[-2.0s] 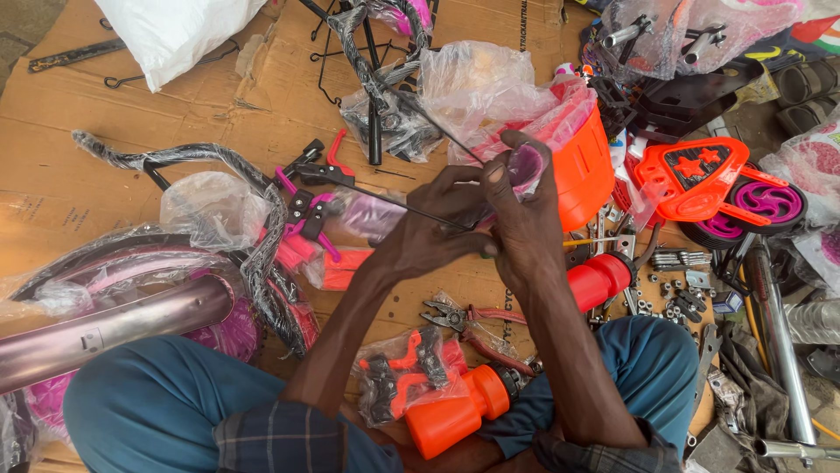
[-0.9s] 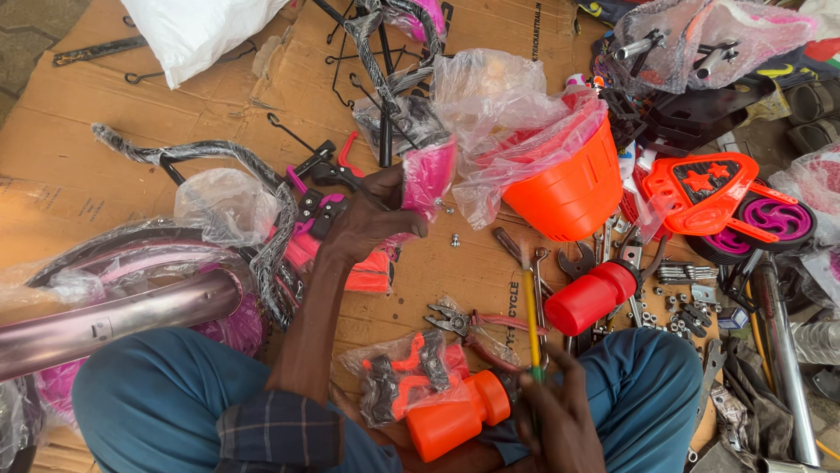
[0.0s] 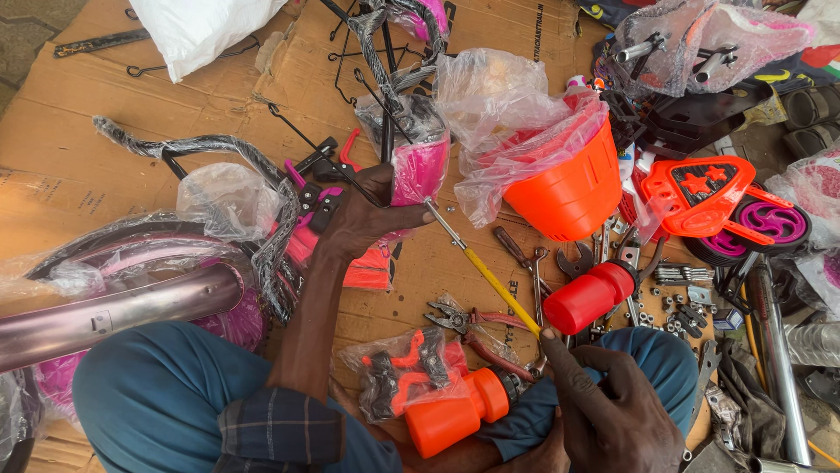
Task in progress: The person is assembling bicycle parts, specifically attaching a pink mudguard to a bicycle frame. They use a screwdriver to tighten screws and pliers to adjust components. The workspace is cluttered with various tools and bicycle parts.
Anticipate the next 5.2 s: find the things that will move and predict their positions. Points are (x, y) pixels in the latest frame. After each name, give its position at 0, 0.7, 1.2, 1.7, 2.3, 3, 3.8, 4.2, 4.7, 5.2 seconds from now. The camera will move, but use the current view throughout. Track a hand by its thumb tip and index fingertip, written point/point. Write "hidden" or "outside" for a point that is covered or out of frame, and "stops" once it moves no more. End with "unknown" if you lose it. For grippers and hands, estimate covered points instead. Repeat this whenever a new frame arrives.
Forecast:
pink mudguard with black wire stays: (419, 171) (417, 173) (419, 187) (421, 196) (420, 197) (436, 208) (431, 206) (419, 198) (420, 182) (421, 186)
yellow screwdriver with green handle: (514, 305) (514, 306) (507, 312) (511, 316) (512, 337) (511, 341) (510, 348) (507, 338) (511, 327) (513, 328)
left hand: (428, 217)/(426, 191) (430, 217)/(429, 187) (384, 157)/(391, 196) (409, 181)/(430, 198) (404, 190)/(426, 198) (423, 189)/(431, 215) (421, 188)/(435, 212) (393, 172)/(415, 203) (431, 228)/(431, 200) (431, 232)/(429, 207)
right hand: (557, 382)/(551, 336) (551, 379)/(544, 338) (548, 394)/(543, 349) (562, 408)/(554, 353) (558, 384)/(542, 359) (550, 409)/(550, 390) (558, 393)/(522, 391) (552, 376)/(517, 373) (537, 393)/(543, 353) (540, 399)/(550, 362)

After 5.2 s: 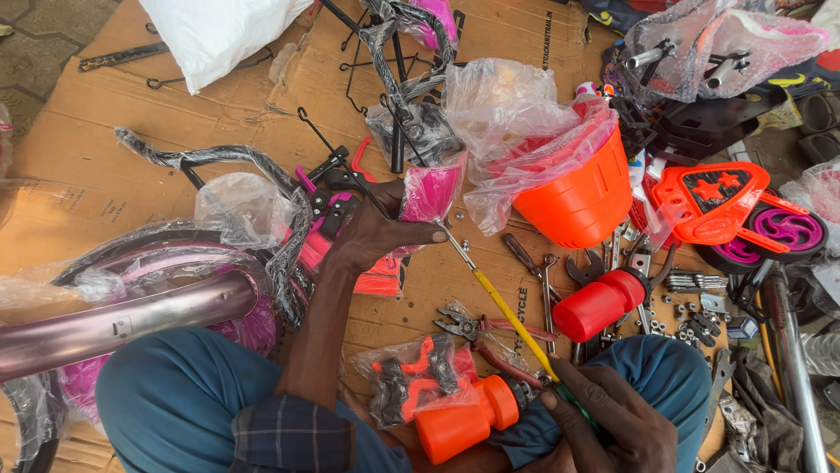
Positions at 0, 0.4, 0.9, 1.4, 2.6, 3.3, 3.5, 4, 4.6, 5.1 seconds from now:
pink mudguard with black wire stays: (430, 192) (435, 207) (422, 206) (433, 212) (469, 218) (186, 210) outside outside outside outside
yellow screwdriver with green handle: (522, 332) (515, 346) (506, 353) (512, 354) (505, 322) stops
red mudguard in plastic wrap: (201, 256) (201, 256) (201, 256) (201, 256) (201, 256) (201, 256) (201, 256) (201, 256) (201, 256) (180, 248)
black and chrome mudguard in plastic wrap: (161, 236) (161, 236) (161, 236) (161, 236) (161, 236) (161, 236) (161, 236) (161, 236) (158, 246) (124, 242)
left hand: (441, 237)/(439, 213) (414, 201)/(427, 209) (414, 199)/(433, 214) (427, 197)/(431, 231) (438, 164)/(458, 185) (368, 186)/(354, 190) (168, 122)/(3, 109) outside (170, 236)/(172, 211) (162, 220)/(162, 218)
right hand: (550, 403)/(560, 366) (536, 406)/(548, 372) (539, 414)/(553, 398) (536, 419)/(556, 407) (515, 349)/(544, 316) (423, 274)/(430, 243) (403, 316)/(417, 278) (408, 335)/(410, 312) (409, 337)/(409, 321) (262, 324)/(284, 286)

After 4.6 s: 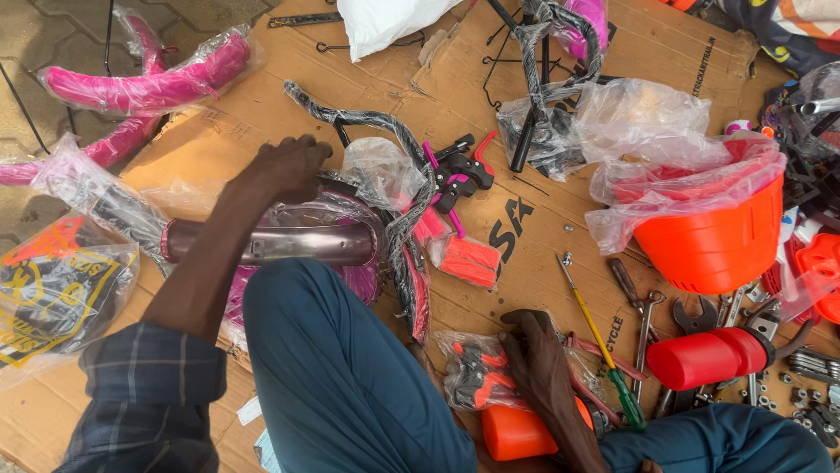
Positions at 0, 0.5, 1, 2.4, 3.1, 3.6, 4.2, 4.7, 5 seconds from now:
red mudguard in plastic wrap: (341, 208) (334, 199) (264, 106) (612, 215) (518, 245) (635, 288) (638, 237) (600, 329) (592, 265)
black and chrome mudguard in plastic wrap: (308, 194) (287, 184) (172, 88) (389, 183) (405, 236) stops
black handlebar in plastic wrap: (417, 155) (417, 155) (442, 145) (456, 147) stops
left hand: (317, 188)/(323, 167) (316, 173)/(315, 171) (115, 133)/(116, 103) (419, 208)/(344, 192) (496, 203)/(502, 176) (541, 261)/(499, 244) (704, 234)/(690, 194) (685, 156)/(681, 128) (584, 334)/(618, 322)
right hand: (506, 336)/(509, 321) (383, 285)/(409, 255) (439, 234)/(450, 206) (643, 224)/(617, 207) (608, 277)/(622, 248) (745, 217)/(804, 169) (703, 289)/(717, 268) (634, 409)/(649, 382) (643, 392)/(645, 367)

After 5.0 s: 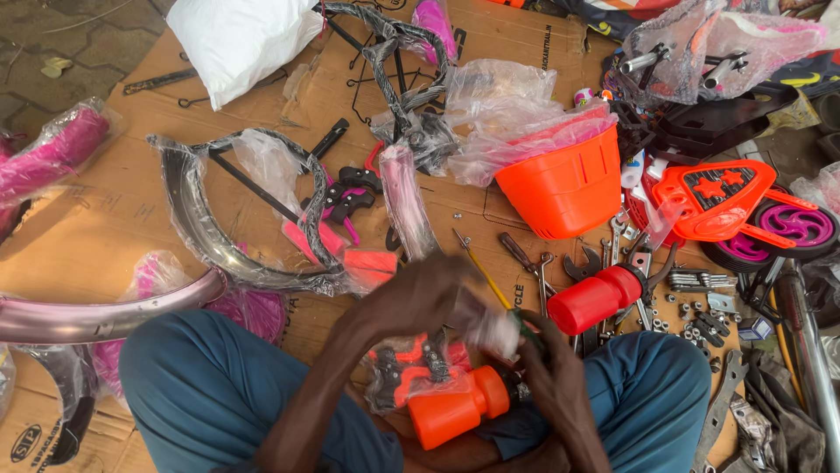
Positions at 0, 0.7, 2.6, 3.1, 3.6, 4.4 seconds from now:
yellow screwdriver with green handle: (501, 297) (510, 287) hidden hidden hidden (538, 52)
red mudguard in plastic wrap: (417, 236) (420, 238) (452, 203) (458, 191) (435, 165) (439, 153)
left hand: (452, 301)/(476, 283) (466, 316)/(484, 284) (473, 96)/(493, 141) (474, 78)/(488, 115) (444, 40)/(457, 75) (467, 96)/(476, 102)
right hand: (522, 340)/(524, 318) (544, 321)/(542, 304) unknown

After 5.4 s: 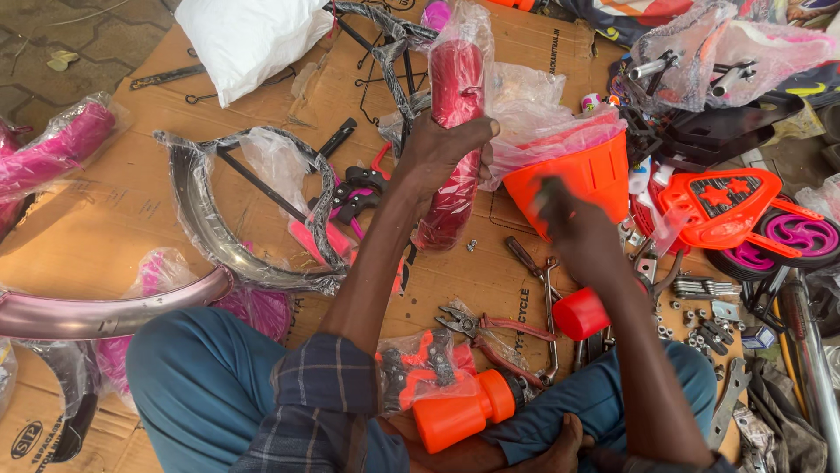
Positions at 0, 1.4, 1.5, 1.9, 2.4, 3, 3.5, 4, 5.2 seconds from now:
yellow screwdriver with green handle: (551, 204) hidden hidden (515, 242) stops
red mudguard in plastic wrap: (454, 138) (416, 184) (411, 195) (464, 212) (405, 134) (390, 135) (401, 115) (417, 118) (416, 125)
small silver bolt: (471, 244) (471, 244) (471, 244) (471, 244) (471, 244) (471, 244) (452, 253) (458, 185) (446, 187)
left hand: (495, 129)/(491, 132) (354, 88)/(363, 96) (334, 106)/(343, 116) (404, 175)/(385, 156) (444, 159)/(449, 152) (432, 180)/(431, 178) (443, 189)/(439, 196) (458, 202)/(455, 197) (450, 197)/(441, 205)
right hand: (554, 213)/(548, 180) (473, 261)/(496, 207) (477, 261)/(496, 206) (528, 219)/(506, 162) (490, 171)/(486, 153) (483, 245)/(476, 235) (466, 257)/(466, 250) (476, 201)/(478, 191) (461, 200)/(450, 189)

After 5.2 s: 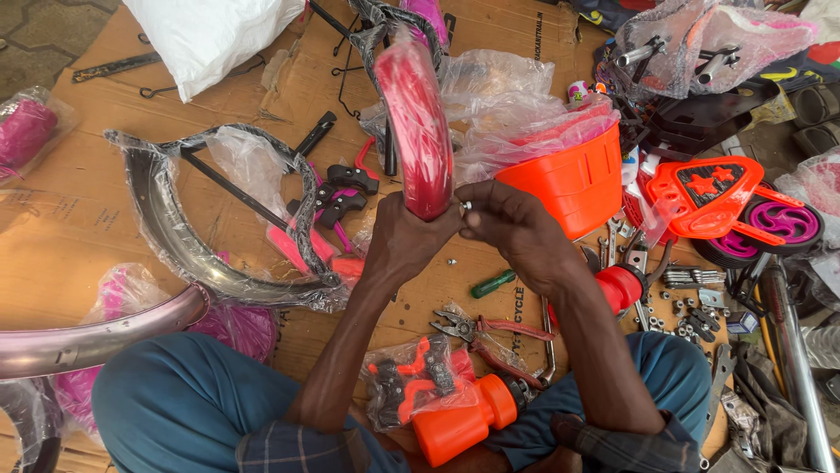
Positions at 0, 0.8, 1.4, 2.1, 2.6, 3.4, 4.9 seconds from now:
red mudguard in plastic wrap: (419, 129) (425, 130) (461, 147) (464, 152) (455, 158) (437, 139) (471, 159)
left hand: (458, 208)/(446, 215) (461, 227)/(448, 231) (418, 192)/(452, 231) (416, 149)/(414, 171) (415, 153)/(425, 192) (460, 179)/(453, 195) (490, 213)/(479, 208)
right hand: (470, 210)/(456, 198) (464, 274)/(464, 272) (501, 175)/(484, 178) (478, 190)/(468, 181) (485, 186)/(467, 179) (468, 187)/(457, 174) (495, 182)/(509, 172)

